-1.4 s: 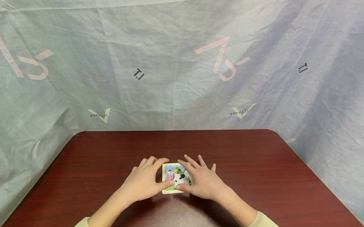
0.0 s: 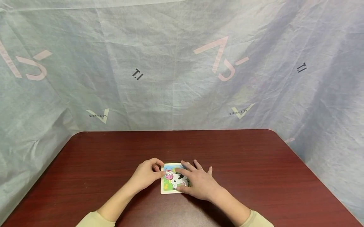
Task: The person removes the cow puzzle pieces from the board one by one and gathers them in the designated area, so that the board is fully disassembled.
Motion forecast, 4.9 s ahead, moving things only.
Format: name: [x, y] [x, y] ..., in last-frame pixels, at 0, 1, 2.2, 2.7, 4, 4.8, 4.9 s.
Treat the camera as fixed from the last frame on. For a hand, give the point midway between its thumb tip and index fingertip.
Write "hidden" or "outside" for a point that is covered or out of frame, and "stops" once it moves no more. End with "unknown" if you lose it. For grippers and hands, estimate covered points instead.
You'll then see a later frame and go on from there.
blue corner puzzle piece with cow's head top: [168, 168] [169, 168] [169, 168] [167, 168] [137, 172] [122, 175] [121, 175]
left hand: [167, 170] [168, 170] [167, 167] [165, 166] [135, 171] [121, 173] [120, 173]

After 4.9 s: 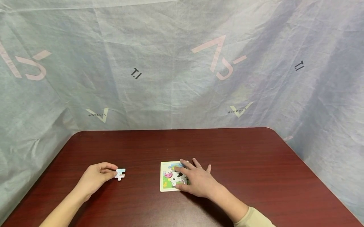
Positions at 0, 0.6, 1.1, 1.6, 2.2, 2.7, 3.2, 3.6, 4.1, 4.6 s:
left hand: [119, 171] [116, 172] [116, 171] [125, 169] [145, 166] [160, 166] [171, 166] [174, 167] [172, 169] [172, 171]

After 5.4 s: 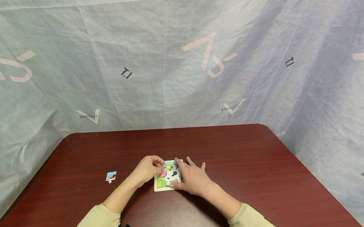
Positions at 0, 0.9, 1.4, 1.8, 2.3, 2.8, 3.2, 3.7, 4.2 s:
blue and green puzzle piece with two tabs: [170, 166] [169, 166] [168, 166] [167, 166] [161, 167] [154, 168] [146, 169] [138, 169] [133, 170]
left hand: [166, 168] [166, 168] [166, 167] [164, 166] [157, 167] [150, 168] [143, 169] [134, 171] [129, 170]
right hand: [175, 172] [171, 180] stops

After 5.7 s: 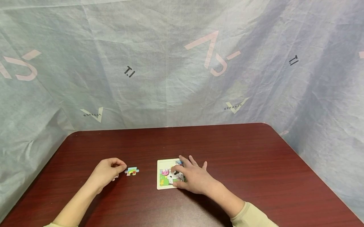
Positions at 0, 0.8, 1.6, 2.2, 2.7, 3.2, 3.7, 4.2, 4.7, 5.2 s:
left hand: [127, 167] [136, 167] [148, 167] [159, 165] [167, 165] [173, 164] [177, 164] stops
right hand: [175, 178] [178, 177] [183, 172] stops

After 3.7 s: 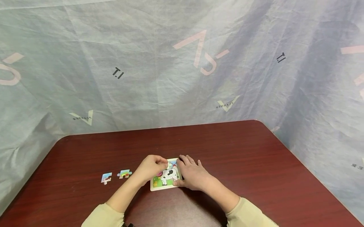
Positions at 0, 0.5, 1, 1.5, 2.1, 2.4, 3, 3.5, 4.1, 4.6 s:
blue corner puzzle piece with windmill: [173, 164] [173, 164] [173, 164] [173, 164] [173, 163] [174, 163] [173, 163] [165, 164] [156, 165] [146, 167]
left hand: [170, 165] [172, 164] [171, 164] [171, 163] [173, 163] [173, 162] [172, 163] [165, 163] [155, 164] [145, 168]

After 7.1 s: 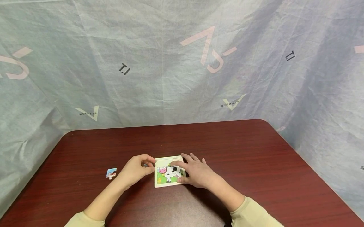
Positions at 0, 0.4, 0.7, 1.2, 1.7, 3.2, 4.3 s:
puzzle piece with pink cow snout: [163, 171] [163, 171] [163, 171] [162, 170] [163, 170] [160, 169] [134, 171]
left hand: [157, 166] [163, 167] [163, 170] [162, 172] [161, 172] [158, 165] [133, 169]

